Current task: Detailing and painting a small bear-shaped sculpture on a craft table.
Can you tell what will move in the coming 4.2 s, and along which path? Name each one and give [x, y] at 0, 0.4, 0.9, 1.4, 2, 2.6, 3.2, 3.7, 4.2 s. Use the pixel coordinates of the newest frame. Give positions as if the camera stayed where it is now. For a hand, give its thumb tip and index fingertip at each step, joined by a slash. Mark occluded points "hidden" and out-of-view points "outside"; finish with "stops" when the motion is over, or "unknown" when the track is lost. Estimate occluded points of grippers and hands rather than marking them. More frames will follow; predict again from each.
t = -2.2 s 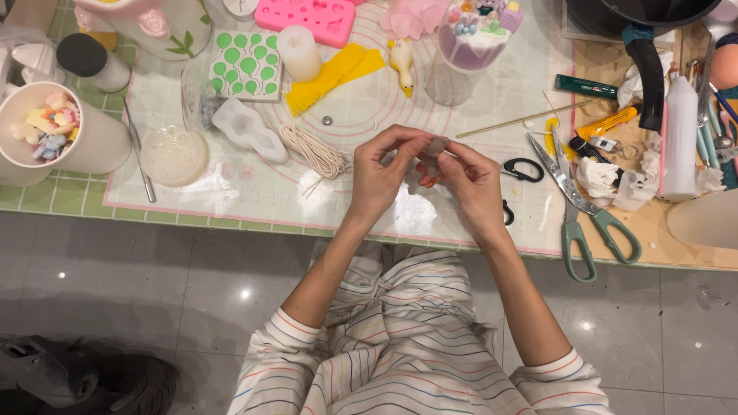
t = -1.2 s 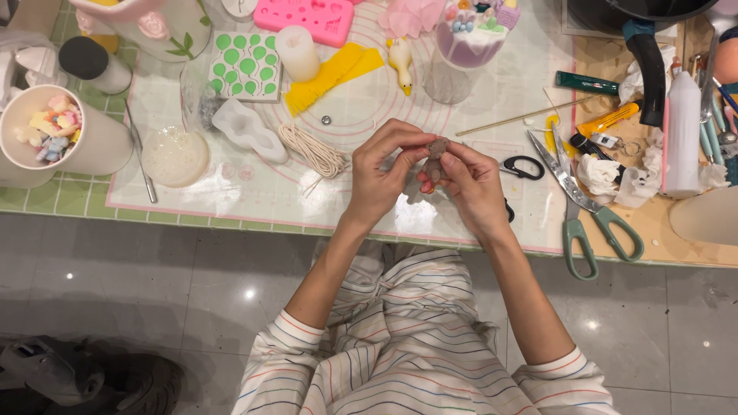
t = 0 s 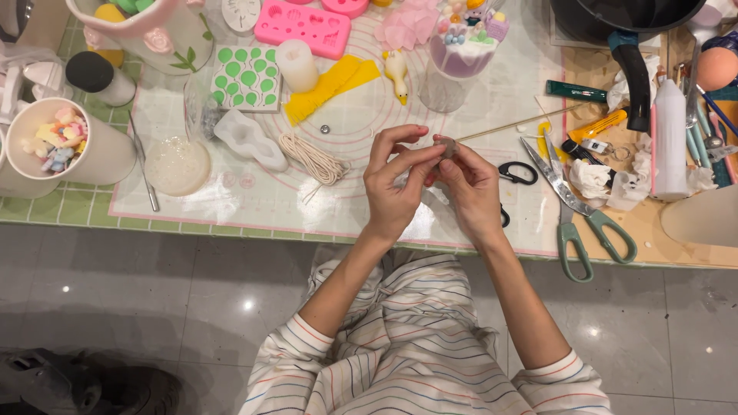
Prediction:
small gray-brown bear sculpture: [446, 152] [444, 153] [446, 152] [462, 147] [511, 158] [534, 174] [606, 180] [600, 206] [625, 239]
left hand: [434, 159]/[439, 146] [428, 158]/[430, 148] [414, 161]/[427, 153] [456, 148]/[446, 120] [505, 166]/[514, 121] [527, 180]/[546, 140] [477, 133]/[487, 134] [530, 139]/[504, 145] outside
right hand: [444, 162]/[435, 139] [443, 163]/[435, 139] [445, 161]/[439, 138] [456, 156]/[448, 137] [497, 168]/[493, 147] [522, 187]/[519, 163] [626, 190]/[615, 157] [614, 214]/[607, 186] [644, 244]/[634, 215]

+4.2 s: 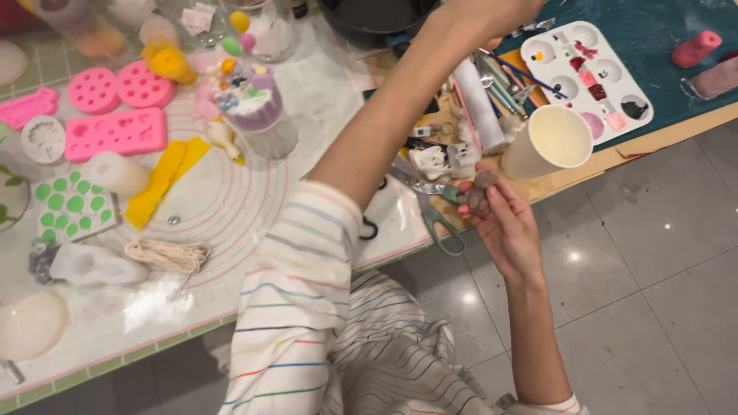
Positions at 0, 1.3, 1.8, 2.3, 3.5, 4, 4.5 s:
small gray-brown bear sculpture: [480, 191] [508, 208] [503, 205] [488, 198] [487, 182] stops
thin pink paintbrush: hidden hidden hidden hidden [474, 30] [543, 38] hidden
left hand: outside/[529, 11] [480, 105]/[464, 100] [511, 70]/[503, 69] unknown
right hand: [493, 190]/[478, 167] [527, 213]/[506, 183] [518, 210]/[499, 184] [501, 201]/[485, 180] [500, 182]/[486, 162] [505, 184]/[492, 161] [502, 183]/[486, 163]

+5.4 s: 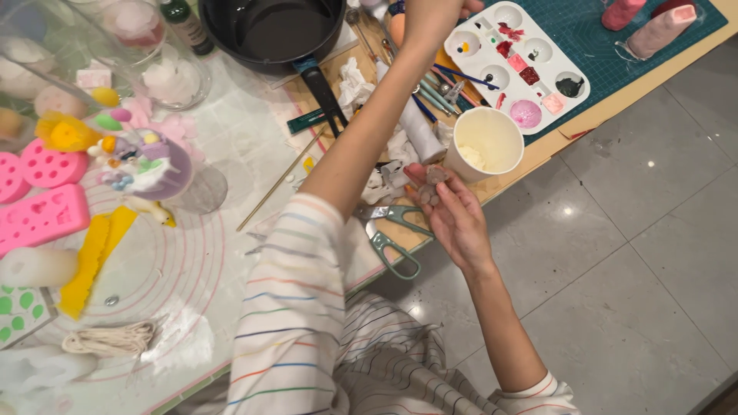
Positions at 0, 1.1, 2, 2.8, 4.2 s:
small gray-brown bear sculpture: [432, 186] [291, 270] [262, 279] stops
thin pink paintbrush: hidden [169, 330] [139, 377] [141, 385] [142, 376]
left hand: outside [197, 321]/[208, 301] [173, 344]/[186, 329] [176, 345]/[192, 331] [180, 340]/[193, 326]
right hand: [442, 184]/[426, 167] [307, 260]/[271, 250] [275, 268]/[244, 265] stops

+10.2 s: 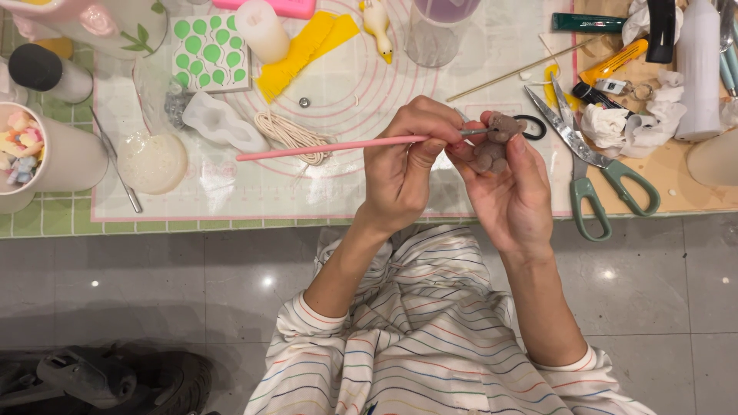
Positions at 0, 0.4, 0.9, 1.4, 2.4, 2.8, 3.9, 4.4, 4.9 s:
thin pink paintbrush: [366, 144] [364, 143] [363, 142] [331, 145] [442, 218] stops
left hand: [442, 137]/[453, 135] [443, 137]/[452, 137] [441, 137]/[450, 136] [394, 140]/[409, 127] [480, 165]/[486, 157] [480, 166]/[484, 159] [482, 172]/[484, 160] [477, 174]/[480, 161] [469, 170]/[478, 161]

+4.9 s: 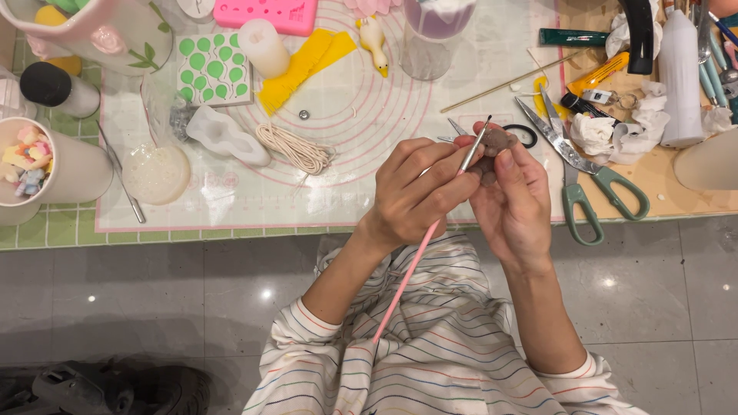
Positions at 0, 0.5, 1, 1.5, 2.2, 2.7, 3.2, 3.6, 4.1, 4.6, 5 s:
small gray-brown bear sculpture: [491, 153] [493, 153] [493, 154] [492, 156] [491, 157] [494, 159] [497, 167] [498, 166] [498, 168] [496, 169] [488, 164]
thin pink paintbrush: [432, 228] [428, 228] [430, 231] [430, 231] [420, 226] [375, 188] [389, 176] [394, 171] [390, 159] [394, 153] [391, 146]
left hand: [463, 181]/[470, 172] [464, 181]/[467, 174] [464, 182]/[470, 176] [462, 183]/[470, 175] [462, 177]/[464, 173] [447, 161]/[409, 150] [478, 170]/[437, 136] [483, 169]/[442, 131] [482, 173]/[444, 130] [482, 171]/[447, 126] [467, 165]/[441, 120]
right hand: [508, 155]/[483, 128] [510, 154]/[485, 127] [509, 157]/[486, 129] [507, 157]/[483, 131] [505, 159]/[485, 132] [516, 163]/[491, 134] [513, 171]/[486, 143] [514, 172]/[487, 146] [512, 178]/[486, 149] [507, 179]/[486, 143] [499, 170]/[480, 140]

